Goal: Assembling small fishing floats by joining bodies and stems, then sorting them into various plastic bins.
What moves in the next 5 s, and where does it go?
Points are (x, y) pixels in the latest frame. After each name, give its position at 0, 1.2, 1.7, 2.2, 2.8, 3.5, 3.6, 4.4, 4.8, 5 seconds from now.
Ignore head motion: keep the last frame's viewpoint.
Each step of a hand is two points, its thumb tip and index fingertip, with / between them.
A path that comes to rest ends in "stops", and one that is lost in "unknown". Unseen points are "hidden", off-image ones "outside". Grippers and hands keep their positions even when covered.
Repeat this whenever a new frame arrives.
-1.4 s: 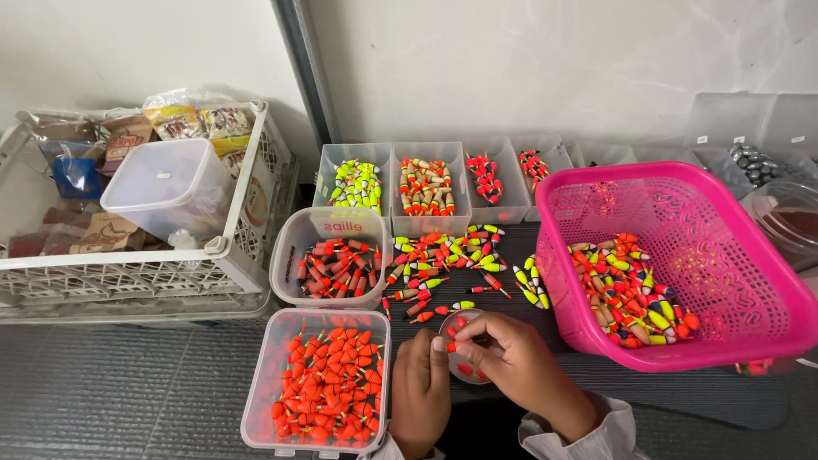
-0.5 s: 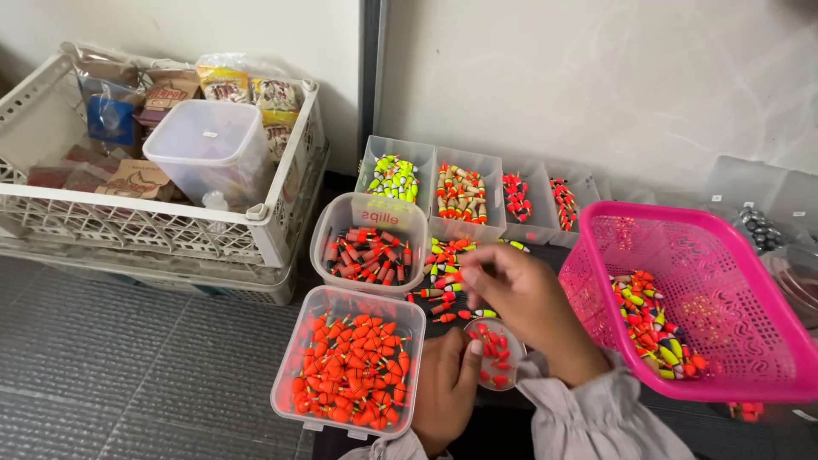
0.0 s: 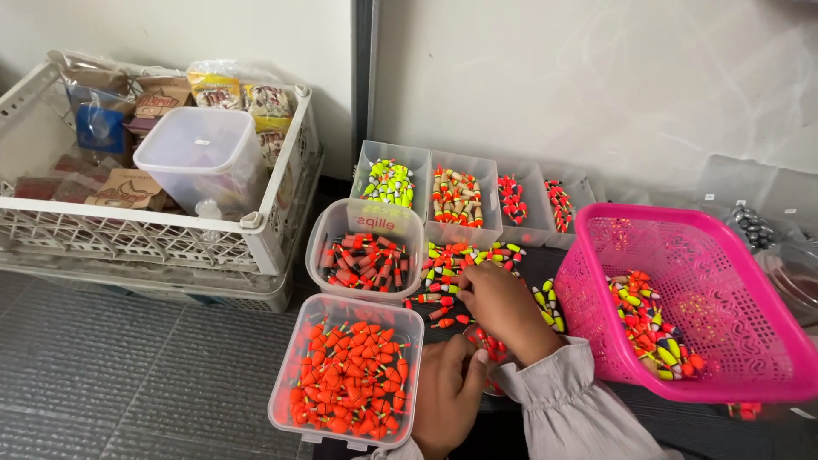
yellow and white float: hidden hidden hidden hidden hidden (476, 301) (482, 342) (505, 358) (504, 346) (490, 231)
left hand: (481, 351)/(466, 374) (470, 366)/(470, 364) (474, 349)/(480, 353) (479, 354)/(481, 352) (482, 347)/(471, 338) (472, 342)/(456, 318) (476, 342)/(479, 344) (503, 364)/(500, 352) (493, 355)/(490, 344) (491, 348)/(475, 327)
right hand: (462, 294)/(466, 291) (458, 299)/(460, 302) (494, 353)/(496, 353) (495, 357)/(497, 359) (475, 208)/(469, 190) (490, 311)/(491, 313) (492, 353)/(490, 344) (522, 359)/(514, 353) (522, 343)/(513, 339) (510, 244)/(497, 233)

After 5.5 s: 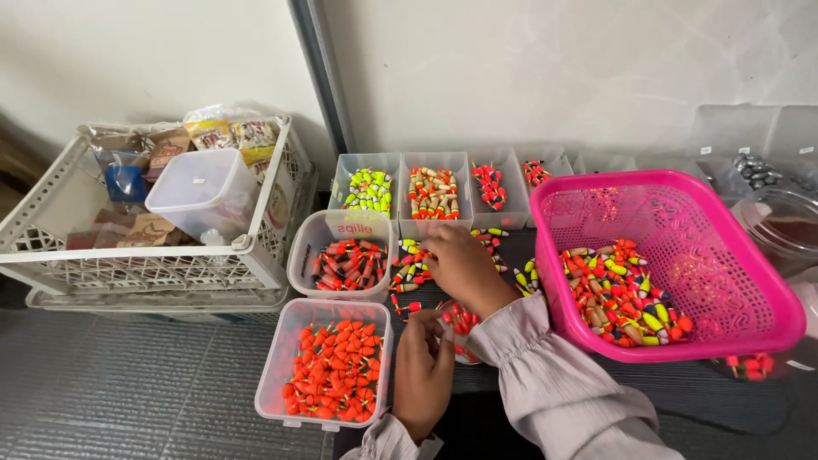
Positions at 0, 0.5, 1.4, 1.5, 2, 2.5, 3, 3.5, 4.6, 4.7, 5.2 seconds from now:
red and black float: hidden hidden hidden hidden hidden hidden (449, 320) (455, 335) (419, 301) hidden hidden
red and black float: (495, 284) (495, 284) (495, 284) (495, 284) (495, 284) (495, 284) (495, 284) (495, 284) (495, 284) (492, 288) (475, 308)
left hand: (445, 332)/(444, 320) (445, 333)/(442, 321) (449, 333)/(456, 327) (448, 335)/(456, 327) (449, 333)/(427, 301) (446, 336)/(438, 307) (436, 328)/(448, 326) (445, 332)/(450, 328) (437, 333)/(437, 330) (447, 331)/(441, 318) (446, 331)/(439, 318)
right hand: (425, 258)/(423, 247) (433, 251)/(424, 242) (469, 333)/(472, 338) (470, 337)/(471, 339) (460, 226)/(462, 211) (450, 256)/(447, 246) (447, 326)/(447, 325) (464, 337)/(466, 338) (422, 314)/(415, 295) (469, 298)/(468, 280) (493, 293)/(497, 287)

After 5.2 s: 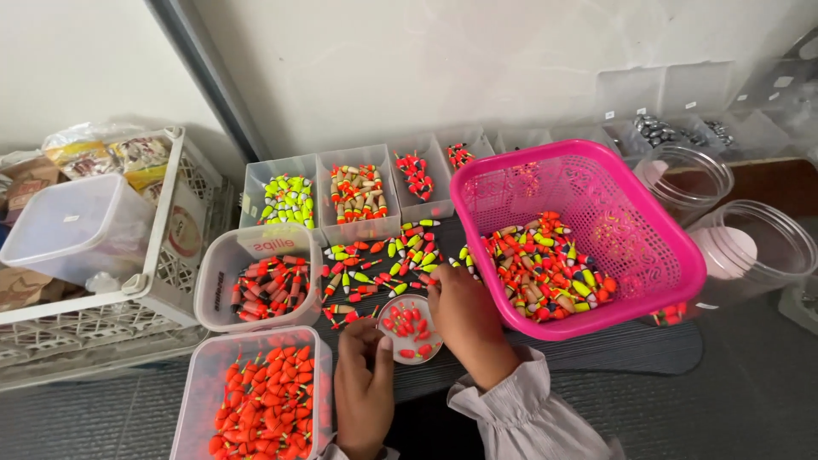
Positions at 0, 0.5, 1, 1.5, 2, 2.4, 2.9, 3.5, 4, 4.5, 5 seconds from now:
red and black float: (414, 308) (396, 336) (399, 337) hidden hidden hidden hidden hidden hidden hidden hidden
red and black float: hidden hidden hidden hidden hidden hidden hidden hidden hidden (350, 325) (378, 339)
left hand: (384, 340)/(376, 326) (390, 347)/(393, 335) (386, 343)/(388, 332) (389, 341)/(378, 330) (385, 342)/(381, 334) (378, 341)/(389, 360) (388, 344)/(390, 370) (381, 347)/(387, 368) (385, 352)/(384, 370) (411, 368)/(391, 386) (358, 348)/(383, 343)
right hand: (431, 288)/(434, 281) (406, 327)/(384, 320) (408, 330)/(396, 325) (350, 271)/(338, 257) (373, 287)/(376, 290) (403, 353)/(397, 344) (407, 339)/(403, 330) (401, 349)/(400, 333) (349, 275)/(357, 276) (358, 327)/(354, 324) (387, 341)/(379, 333)

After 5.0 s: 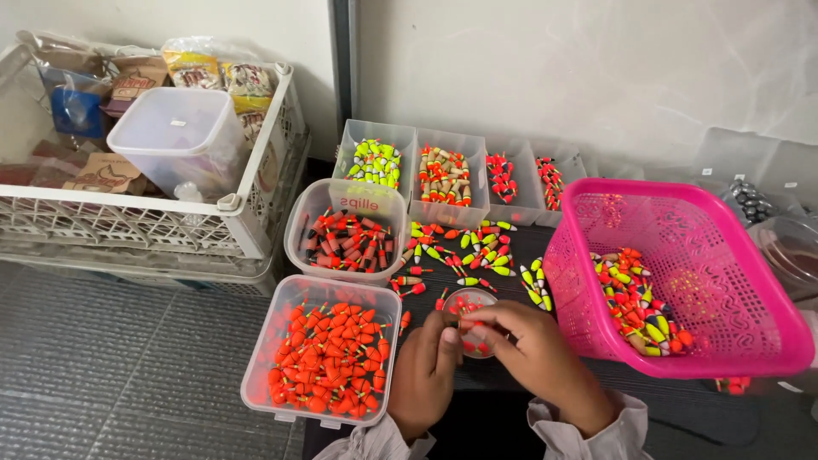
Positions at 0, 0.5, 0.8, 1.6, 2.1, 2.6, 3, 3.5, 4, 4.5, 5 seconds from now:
red and black float: (465, 325) (480, 327) (483, 326) hidden hidden hidden hidden hidden hidden hidden hidden
red and black float: hidden hidden hidden hidden hidden (470, 309) (483, 330) (487, 330) (474, 282) hidden hidden
left hand: (451, 327)/(467, 330) (459, 326)/(475, 327) (471, 336)/(475, 331) (471, 337)/(455, 302) (475, 334)/(465, 311) (459, 324)/(462, 309) (470, 327)/(458, 319) (466, 327)/(471, 324) (482, 338)/(461, 326) (470, 361)/(467, 362) (463, 329)/(473, 341)
right hand: (473, 329)/(464, 319) (494, 318)/(478, 303) (494, 318)/(473, 306) (501, 209)/(492, 207) (496, 237)/(491, 229) (474, 308)/(475, 304) (500, 329)/(484, 325) (507, 330)/(485, 320) (493, 280)/(478, 270) (421, 294)/(415, 288) (477, 344)/(474, 338)

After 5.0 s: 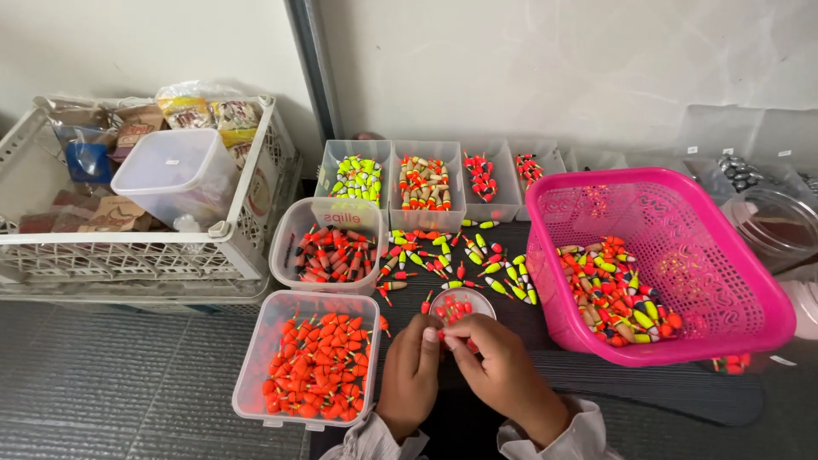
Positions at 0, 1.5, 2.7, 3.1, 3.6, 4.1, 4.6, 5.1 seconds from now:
round red float with dark tip: (441, 335) (459, 215) hidden hidden hidden hidden hidden hidden
round red float with dark tip: hidden hidden hidden hidden hidden (451, 297) (464, 343) (462, 344)
left hand: (431, 327)/(447, 338) (424, 326)/(422, 304) (416, 329)/(430, 318) (424, 329)/(434, 320) (425, 330)/(436, 325) (439, 333)/(434, 318) (461, 348)/(466, 342) (450, 341)/(456, 338)
right hand: (449, 340)/(446, 335) (470, 219)/(463, 212) (464, 272)/(459, 259) (492, 229)/(490, 209) (417, 243)/(414, 239) (460, 305)/(460, 299) (478, 345)/(474, 339) (473, 352)/(469, 345)

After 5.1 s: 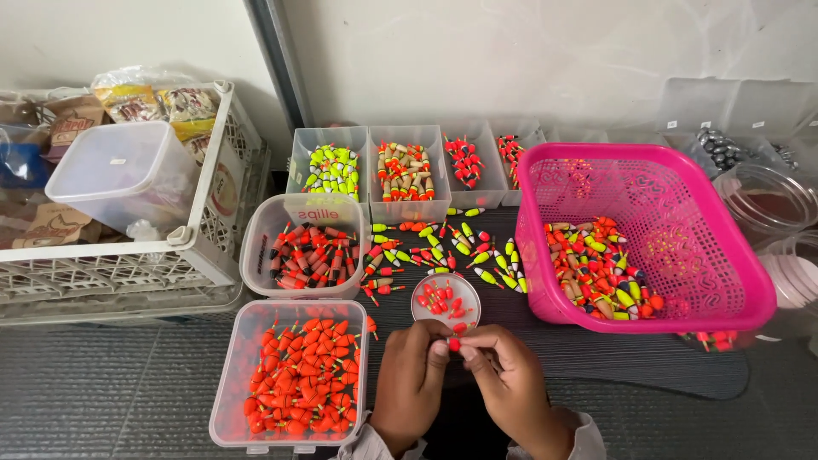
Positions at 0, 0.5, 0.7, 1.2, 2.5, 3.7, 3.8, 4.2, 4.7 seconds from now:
round red float with dark tip: (454, 344) (454, 286) (463, 186) hidden hidden hidden hidden hidden hidden
left hand: (441, 343)/(448, 338) (439, 330)/(428, 312) (441, 342)/(436, 337) (439, 352)/(432, 350) (454, 342)/(443, 327) (452, 350)/(448, 344) (451, 353)/(446, 344) (454, 350)/(450, 349) (434, 337)/(432, 333)
right hand: (466, 351)/(461, 344) (463, 283)/(461, 285) (471, 203)/(471, 191) (446, 253)/(447, 247) (461, 325)/(457, 324) (461, 354)/(454, 342) (460, 360)/(454, 351) (468, 352)/(464, 357) (473, 267)/(469, 250)

